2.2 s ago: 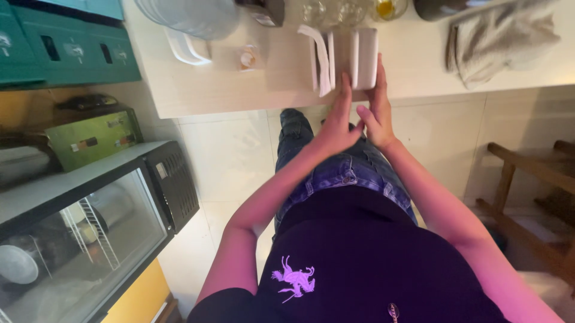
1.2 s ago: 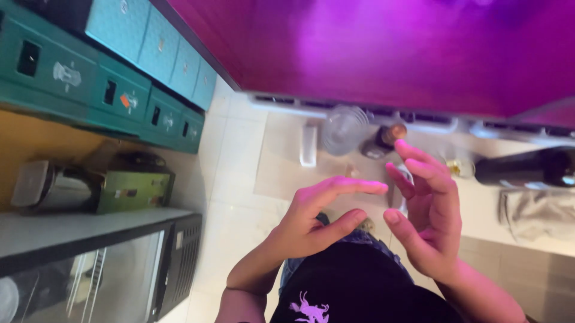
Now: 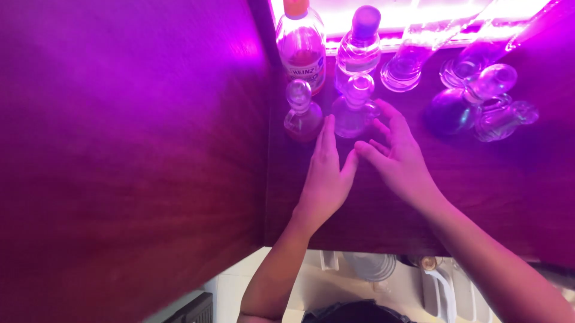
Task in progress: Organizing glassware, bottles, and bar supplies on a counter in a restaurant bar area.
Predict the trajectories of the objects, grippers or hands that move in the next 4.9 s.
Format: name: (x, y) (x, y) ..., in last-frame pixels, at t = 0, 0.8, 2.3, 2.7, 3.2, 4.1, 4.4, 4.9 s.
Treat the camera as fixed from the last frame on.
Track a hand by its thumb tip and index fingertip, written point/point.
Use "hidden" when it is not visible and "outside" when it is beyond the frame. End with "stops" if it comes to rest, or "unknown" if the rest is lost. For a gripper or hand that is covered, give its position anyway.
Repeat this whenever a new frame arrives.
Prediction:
clear glass cruet with stopper: (354, 109) (371, 176) outside outside outside stops
left hand: (357, 151)/(327, 115) (368, 196)/(338, 146) outside/(493, 298) (490, 316)/(485, 283) (500, 319)/(483, 286) outside outside/(413, 294) (407, 237)/(380, 197)
right hand: (359, 147)/(379, 100) (388, 179)/(380, 170) outside (518, 319)/(512, 313) (518, 322)/(524, 306) outside outside/(452, 302) (398, 237)/(392, 188)

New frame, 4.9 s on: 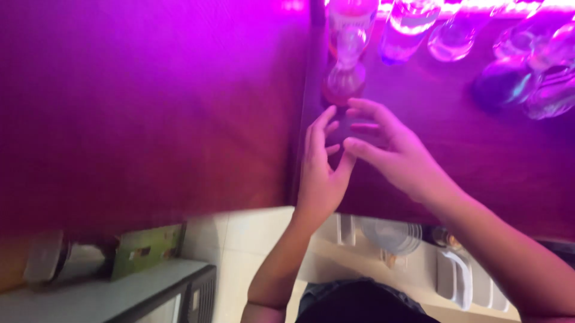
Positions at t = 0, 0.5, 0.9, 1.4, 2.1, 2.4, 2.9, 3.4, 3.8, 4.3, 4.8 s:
glass cruet with amber liquid: (344, 74) (344, 74) (334, 95) (351, 165) (371, 261) (386, 272) (442, 287) (448, 293) (476, 293) (519, 256) (493, 236)
left hand: (359, 148)/(337, 110) (337, 139)/(315, 100) (344, 143)/(310, 105) (369, 192)/(335, 147) (373, 289)/(359, 244) (378, 297)/(380, 254) (430, 315)/(441, 277) (439, 322)/(450, 279) outside/(477, 278) (517, 277)/(501, 233) (491, 250)/(474, 220)
right hand: (349, 143)/(349, 103) (329, 141)/(333, 97) (338, 143)/(329, 112) (364, 183)/(351, 177) (399, 307)/(375, 280) (399, 314)/(381, 298) outside/(435, 310) outside/(442, 317) outside/(474, 301) (528, 271)/(520, 247) (503, 247)/(501, 244)

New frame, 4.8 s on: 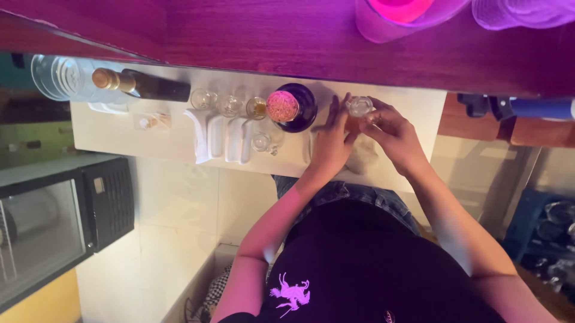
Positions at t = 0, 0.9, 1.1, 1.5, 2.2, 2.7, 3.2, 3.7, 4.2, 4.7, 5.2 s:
glass cruet with amber liquid: (358, 114) (342, 90) (324, 77) (324, 77) hidden hidden hidden hidden hidden hidden hidden
glass cruet with dark liquid: outside outside outside outside outside outside outside outside outside outside (36, 101)
left hand: (360, 130)/(349, 96) (351, 120)/(321, 88) (343, 148)/(325, 108) (239, 174)/(231, 129) (59, 214)/(49, 164) (100, 175)/(101, 126) (148, 16)/outside outside outside (235, 26)/outside (196, 103)/(172, 26)
right hand: (364, 126)/(364, 123) (351, 101)/(360, 85) (345, 117)/(360, 93) (264, 178)/(253, 139) (43, 197)/(63, 148) (86, 185)/(104, 121) (158, 54)/outside outside outside (199, 38)/outside (161, 126)/(197, 64)

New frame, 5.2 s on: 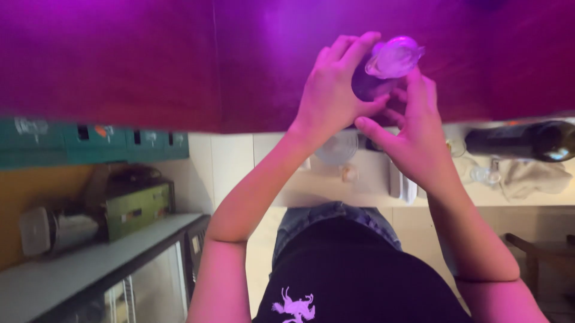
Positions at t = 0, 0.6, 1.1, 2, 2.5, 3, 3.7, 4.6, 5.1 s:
glass cruet with dark liquid: (383, 70) (290, 211) (268, 190) (268, 173) (265, 180) stops
left hand: (381, 101)/(375, 34) (319, 220)/(291, 169) (294, 195)/(268, 167) (293, 174)/(268, 150) (296, 178)/(259, 149) (294, 184)/(255, 153) (270, 221)/(224, 176) (272, 240)/(247, 186) (280, 237)/(257, 181)
right hand: (359, 125)/(397, 59) (307, 246)/(319, 182) (281, 211)/(294, 166) (283, 189)/(297, 154) (282, 210)/(294, 165) (271, 216)/(275, 171) (283, 218)/(286, 164) (291, 223)/(294, 167) (293, 221)/(295, 162)

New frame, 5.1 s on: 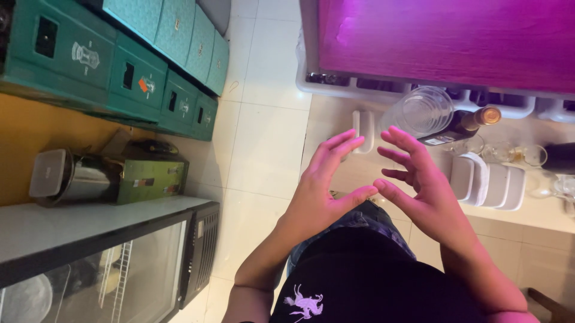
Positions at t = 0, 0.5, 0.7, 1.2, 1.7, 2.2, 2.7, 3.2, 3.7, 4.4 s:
small ribbed glass bottle: hidden hidden hidden (525, 9) (515, 24) (527, 31) (546, 72) (458, 183) (382, 182) (369, 162)
left hand: (375, 192)/(361, 136) (436, 171)/(433, 110) (471, 153)/(469, 91) (499, 55)/outside (508, 51)/outside (515, 50)/(523, 11) (536, 94)/(545, 49) (458, 203)/(470, 164) (379, 192)/(385, 170) (367, 172)/(361, 151)
right hand: (378, 186)/(391, 130) (445, 163)/(495, 104) (467, 147)/(519, 92) (466, 80)/(521, 41) (478, 63)/(538, 32) (481, 66)/(537, 28) (506, 126)/(561, 73) (457, 220)/(463, 176) (374, 210)/(384, 174) (366, 190)/(382, 164)

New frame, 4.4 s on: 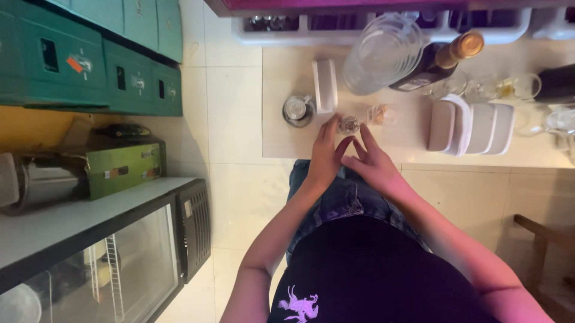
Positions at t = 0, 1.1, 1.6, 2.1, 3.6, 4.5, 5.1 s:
Heinz vinegar bottle with orange cap: outside outside outside outside (546, 162) outside outside
left hand: (347, 138)/(338, 114) outside outside outside (522, 205)/(561, 100) outside outside
right hand: (347, 159)/(364, 125) outside outside outside (440, 193)/(563, 121) (567, 294)/outside outside

